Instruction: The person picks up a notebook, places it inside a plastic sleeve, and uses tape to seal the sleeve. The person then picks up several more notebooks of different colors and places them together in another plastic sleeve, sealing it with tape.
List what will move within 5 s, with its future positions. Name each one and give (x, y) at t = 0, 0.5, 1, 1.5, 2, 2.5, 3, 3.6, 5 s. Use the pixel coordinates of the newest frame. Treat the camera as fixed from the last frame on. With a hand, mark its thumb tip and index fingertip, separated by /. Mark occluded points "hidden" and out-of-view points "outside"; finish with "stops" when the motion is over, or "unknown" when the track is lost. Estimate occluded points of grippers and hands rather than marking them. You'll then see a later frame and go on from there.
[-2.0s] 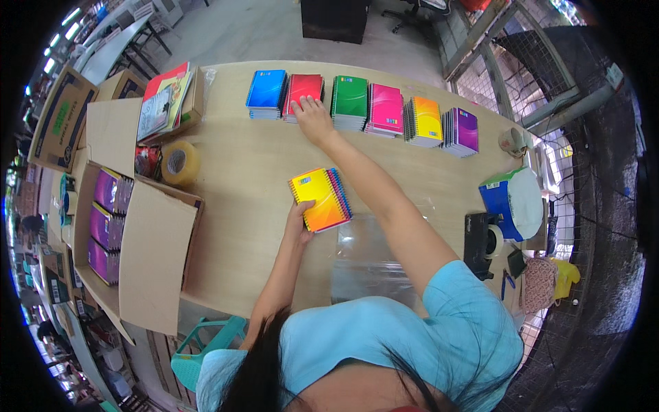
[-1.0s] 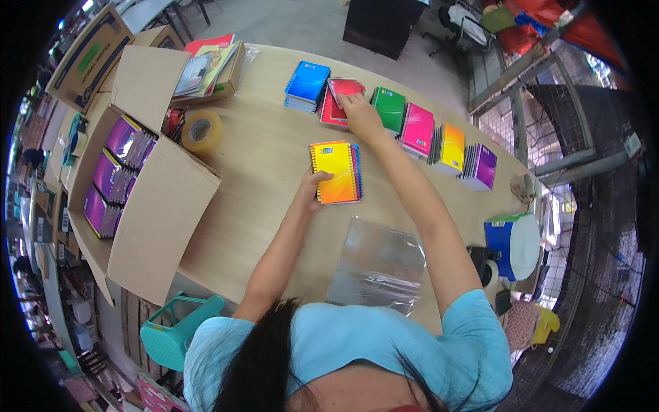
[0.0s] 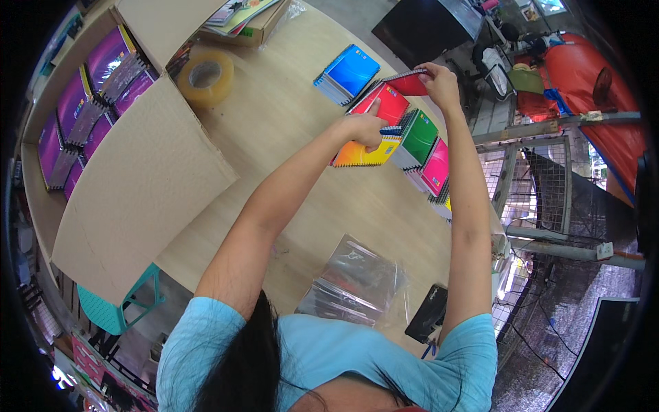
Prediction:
stack of assorted spiral notebooks: (369, 148) (370, 149) (372, 190) (351, 206) (348, 207) (344, 205) (367, 213) (382, 236) (358, 346)
red spiral notebook: (409, 82) (410, 71) (364, 187) (343, 206) (339, 209) (336, 205) (345, 240) (367, 264) hidden
green spiral notebook: (419, 136) (419, 136) (419, 136) (419, 136) (419, 136) (415, 135) (371, 211) (381, 232) hidden
left hand: (367, 150)/(381, 124) (369, 150)/(384, 124) (355, 183)/(365, 173) (350, 204)/(351, 191) (343, 205)/(344, 191) (343, 200)/(342, 189) (360, 207)/(366, 200) (382, 238)/(380, 223) (357, 358)/(383, 361)
right hand: (419, 75)/(419, 66) (426, 79)/(416, 67) (357, 227)/(355, 208) (403, 153)/(415, 135) (368, 118)/(382, 103) (407, 159)/(411, 145) (390, 247)/(387, 237) (467, 215)/(472, 214) (375, 350)/(373, 323)

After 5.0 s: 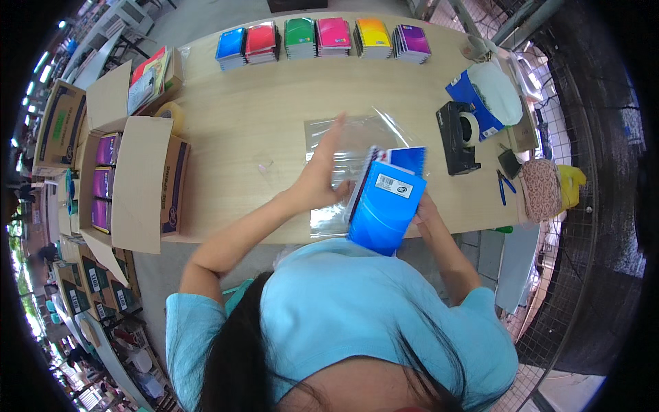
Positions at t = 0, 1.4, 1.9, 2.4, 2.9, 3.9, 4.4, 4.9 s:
stack of assorted spiral notebooks: (386, 201) (356, 170) (354, 169) (361, 164) (354, 164) stops
left hand: (355, 193)/(378, 176) (361, 189)/(346, 150) (359, 189)/(346, 156) (352, 191)/(335, 150) (313, 195)/(307, 139) (320, 198)/(324, 167) (321, 199)/(325, 168) (328, 190)/(328, 183)
right hand: (400, 192)/(387, 172) (343, 189)/(378, 136) (346, 184)/(367, 155) (356, 175)/(377, 154) (346, 166)/(351, 144) (374, 165)/(382, 160) (370, 172)/(378, 172) (365, 209)/(365, 195)

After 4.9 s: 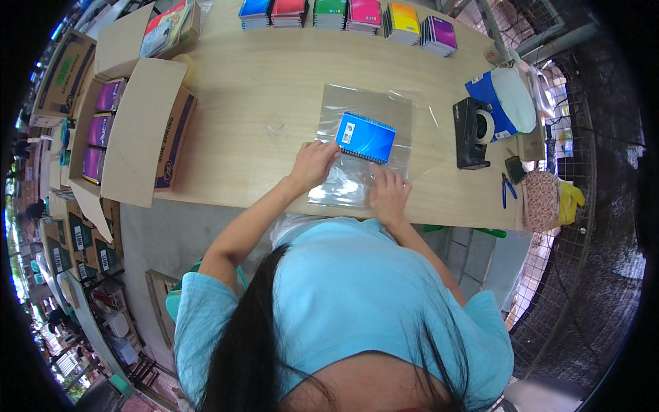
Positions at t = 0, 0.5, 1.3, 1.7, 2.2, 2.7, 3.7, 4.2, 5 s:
left hand: (336, 162)/(337, 155) (348, 159)/(349, 144) (356, 191)/(359, 168) (384, 184)/(393, 156) (381, 189)/(389, 161) (380, 188)/(387, 158) (374, 166)/(378, 152) (376, 160)/(375, 135) (351, 163)/(371, 144)
right hand: (371, 187)/(373, 173) (408, 144)/(409, 145) (411, 145)/(413, 147) (405, 126)/(407, 128) (368, 117)/(374, 126) (385, 107)/(384, 100) (375, 141)/(372, 139) (374, 146)/(372, 139) (482, 151)/(483, 152)

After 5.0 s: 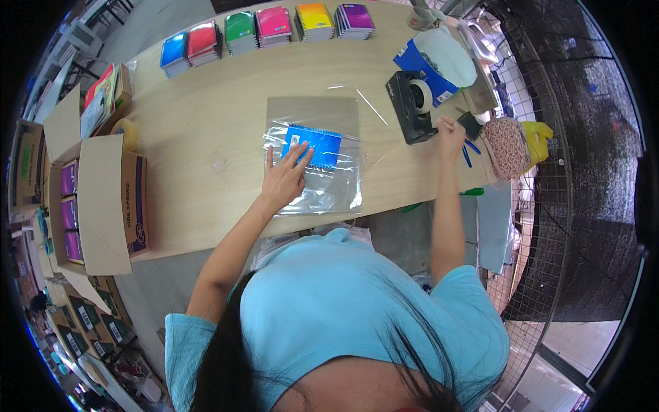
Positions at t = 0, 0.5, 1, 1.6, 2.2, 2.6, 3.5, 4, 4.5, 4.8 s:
stack of assorted spiral notebooks: (312, 147) (312, 147) (309, 148) (311, 149) (311, 161) (311, 164) (310, 170) (316, 154) (314, 156) (320, 155)
left hand: (299, 174)/(312, 150) (299, 174)/(311, 149) (300, 176)/(314, 149) (319, 170)/(315, 158) (322, 183)/(285, 154) (301, 193)/(316, 165) (326, 182)/(317, 159) (323, 152)/(300, 119) (320, 159)/(317, 155) (321, 160)/(318, 157)
right hand: (429, 122)/(431, 122) (427, 143)/(425, 145) (306, 144)/(302, 111) (309, 156)/(317, 121) (329, 170)/(345, 134) (342, 157)/(341, 151) (316, 155)/(326, 102) (321, 137)/(330, 98) (362, 144)/(361, 135) (431, 115)/(432, 122)

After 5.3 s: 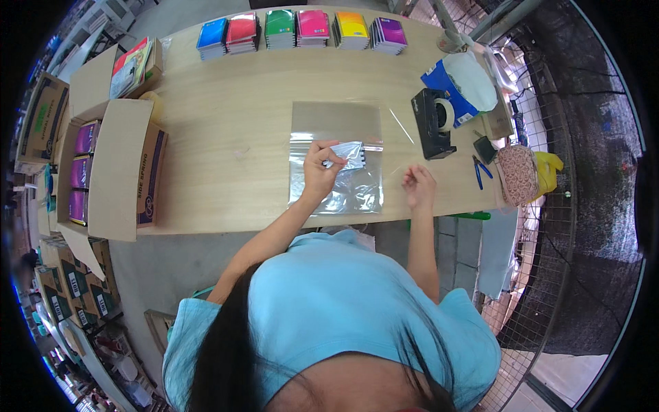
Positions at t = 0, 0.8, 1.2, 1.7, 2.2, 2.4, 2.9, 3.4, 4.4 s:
left hand: (346, 162)/(341, 162) (352, 168)/(368, 123) (342, 185)/(331, 139) (325, 180)/(323, 137) (340, 177)/(313, 153) (340, 177)/(321, 158) (337, 188)/(340, 161) (311, 199)/(350, 173) (340, 174)/(333, 167)
right hand: (413, 165)/(410, 168) (329, 195)/(335, 201) (344, 184)/(360, 150) (371, 178)/(391, 145) (344, 182)/(362, 149) (352, 153)/(365, 139) (377, 176)/(369, 162) (356, 159)/(356, 153) (344, 148)/(354, 113)

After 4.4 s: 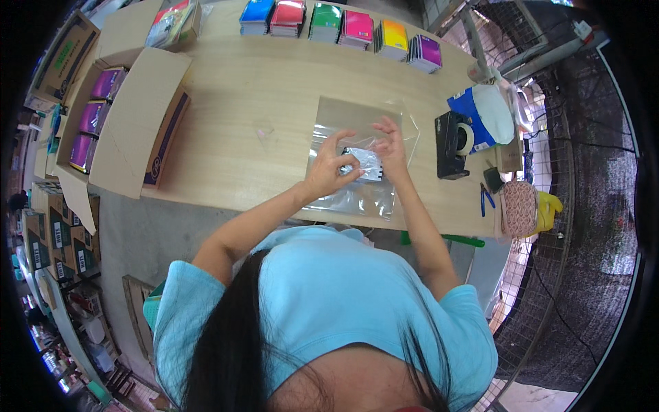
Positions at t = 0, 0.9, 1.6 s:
right hand: (367, 150)/(381, 119) (412, 169)/(417, 159) (445, 185)/(442, 186)

